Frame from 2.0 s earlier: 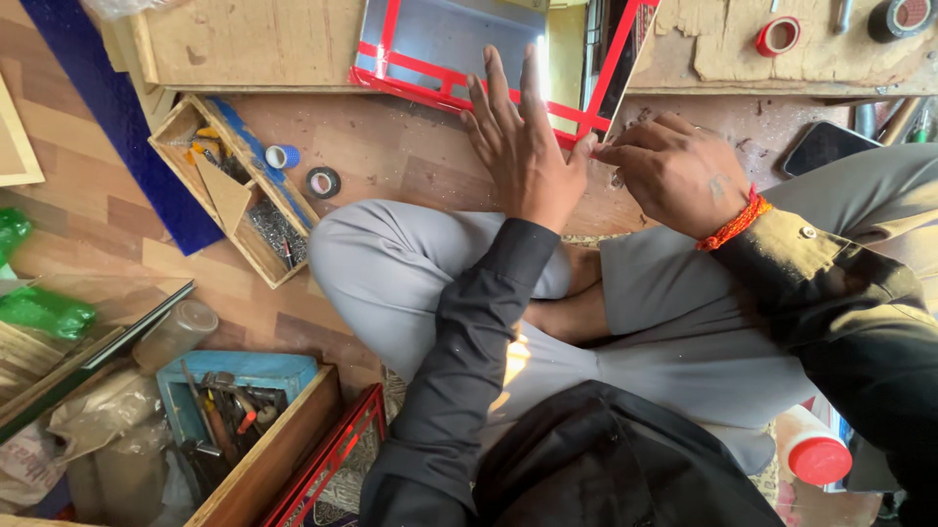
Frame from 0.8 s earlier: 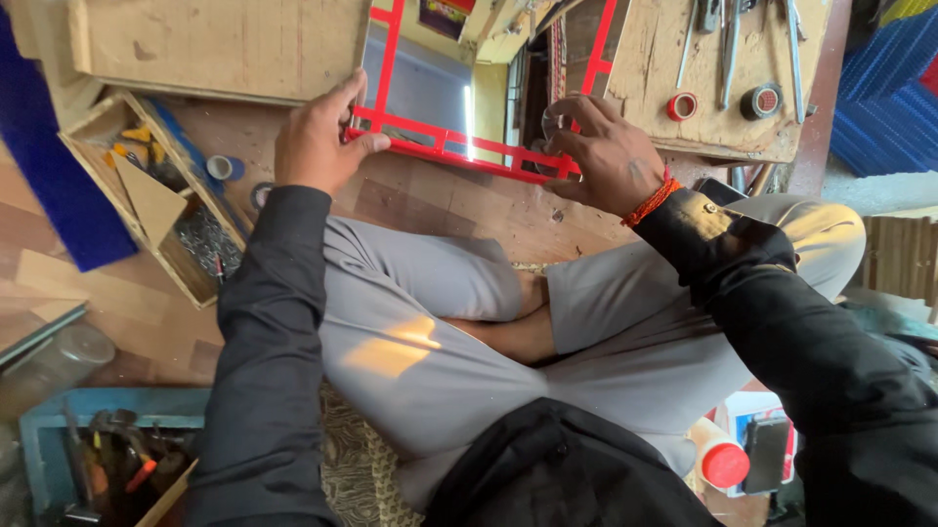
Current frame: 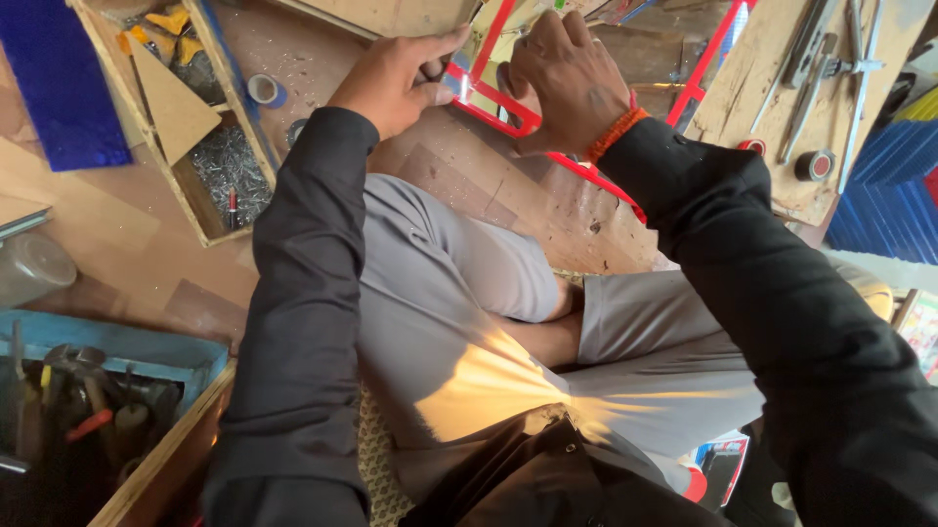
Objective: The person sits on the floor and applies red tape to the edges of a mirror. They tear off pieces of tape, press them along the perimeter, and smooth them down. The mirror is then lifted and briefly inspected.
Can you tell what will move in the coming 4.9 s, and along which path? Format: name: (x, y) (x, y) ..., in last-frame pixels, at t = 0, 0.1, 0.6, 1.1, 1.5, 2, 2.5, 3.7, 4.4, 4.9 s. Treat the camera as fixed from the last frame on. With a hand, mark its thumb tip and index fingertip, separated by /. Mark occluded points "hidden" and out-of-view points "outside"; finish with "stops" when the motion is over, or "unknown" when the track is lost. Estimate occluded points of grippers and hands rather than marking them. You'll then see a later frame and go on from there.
arched mirror with red tape border: (623, 66) (624, 55) (630, 24) (622, 34) (623, 32) outside (833, 330) (643, 250) (665, 279) (701, 327)
red tape roll: hidden hidden hidden (641, 214) (644, 213) outside outside (476, 81) (473, 122) (463, 127)
left hand: (447, 97)/(464, 29) (446, 92)/(465, 28) (434, 56)/(448, 20) (379, 33)/outside (444, 103)/(438, 79) (587, 187)/(570, 166) outside (609, 98)/outside (615, 137)/outside (601, 136)/outside
right hand: (520, 148)/(524, 93) (502, 132)/(508, 79) (447, 102)/(464, 75) (433, 84)/(437, 51) (537, 159)/(519, 154) (734, 85)/(736, 103) (845, 305)/(837, 293) (730, 275)/(729, 273) (754, 307)/(767, 292) outside

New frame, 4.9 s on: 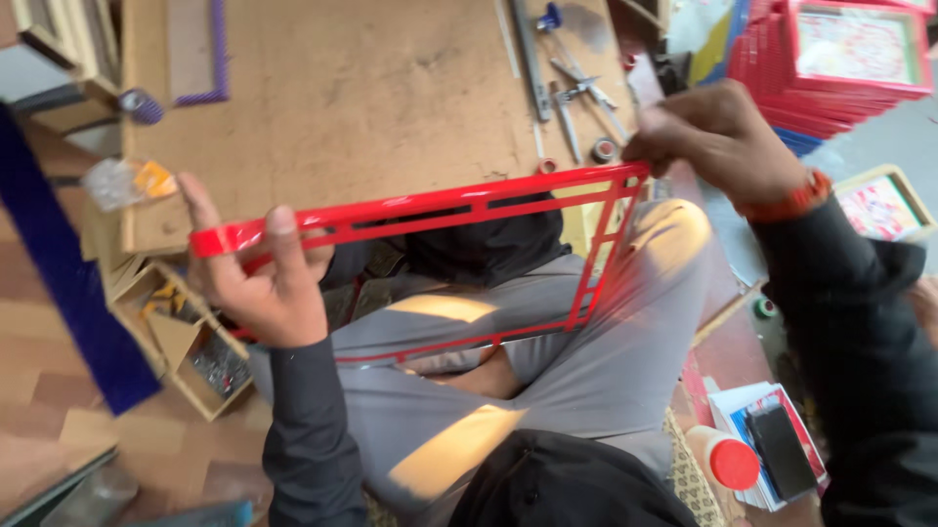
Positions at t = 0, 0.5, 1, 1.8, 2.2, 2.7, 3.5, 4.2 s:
arched mirror with red tape border: (440, 278) (443, 284) (453, 292) (462, 302) (457, 304) (453, 301) (390, 325) (400, 325)
red tape roll: (214, 242) (227, 244) (215, 264) (246, 250) (244, 259) (248, 258) (84, 261) (207, 320)
left hand: (284, 213)/(187, 181) (300, 212)/(201, 189) (282, 236)/(184, 206) (306, 226)/(227, 190) (317, 238)/(234, 201) (322, 234)/(237, 197) (129, 244)/(98, 196) (228, 303)/(216, 272)
right hand: (644, 116)/(631, 149) (632, 193)/(622, 179) (447, 247)/(414, 201) (363, 257)/(319, 205) (564, 245)/(557, 195) (642, 220)/(642, 216) (380, 277)/(376, 247) (367, 282)/(366, 256)

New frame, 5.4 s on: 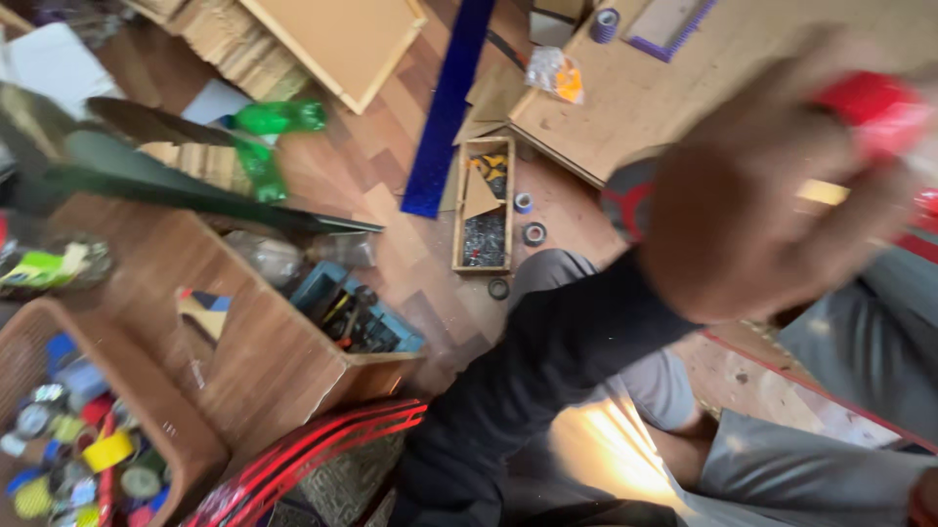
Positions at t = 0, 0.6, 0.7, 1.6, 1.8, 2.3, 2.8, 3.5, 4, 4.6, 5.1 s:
arched mirror with red tape border: (835, 307) (863, 365) (895, 374) (898, 354) (900, 347) (845, 345) (833, 346) (884, 342) (890, 348) (864, 345) (868, 344)
red tape roll: (872, 114) outside outside outside outside (822, 240) (818, 241) (838, 226) (846, 216) (852, 212) (866, 237)
left hand: (889, 187)/(874, 160) outside outside outside outside (856, 259)/(880, 232) (850, 260)/(883, 227) (875, 241)/(917, 213) (877, 231)/(927, 203) (882, 228)/(922, 204) (908, 249)/outside
right hand: (833, 332)/(870, 319) (855, 389)/(908, 375) (862, 385)/outside (896, 383)/(931, 399) (894, 388)/(931, 403) (884, 399)/(931, 414) (881, 404)/(928, 418) outside outside outside (906, 305)/outside

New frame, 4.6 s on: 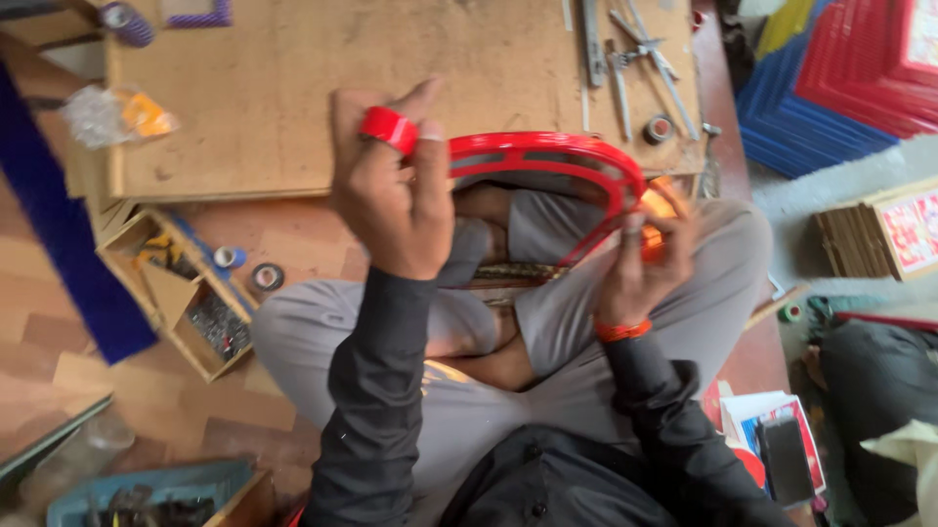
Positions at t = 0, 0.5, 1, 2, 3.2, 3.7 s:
arched mirror with red tape border: (520, 212) (484, 244) (452, 249) (487, 238) (366, 283) (437, 296)
red tape roll: (390, 129) (408, 151) (249, 206) (344, 239) (470, 168) (579, 182)
left hand: (423, 125)/(430, 84) (441, 141)/(444, 105) (284, 189)/(286, 157) (356, 225)/(366, 200) (502, 193)/(481, 109) (604, 193)/(598, 113)
right hand: (635, 208)/(639, 211) (490, 182)/(501, 130) (502, 178)/(511, 150) (596, 178)/(609, 145) (627, 197)/(670, 177) (704, 220)/(711, 209)

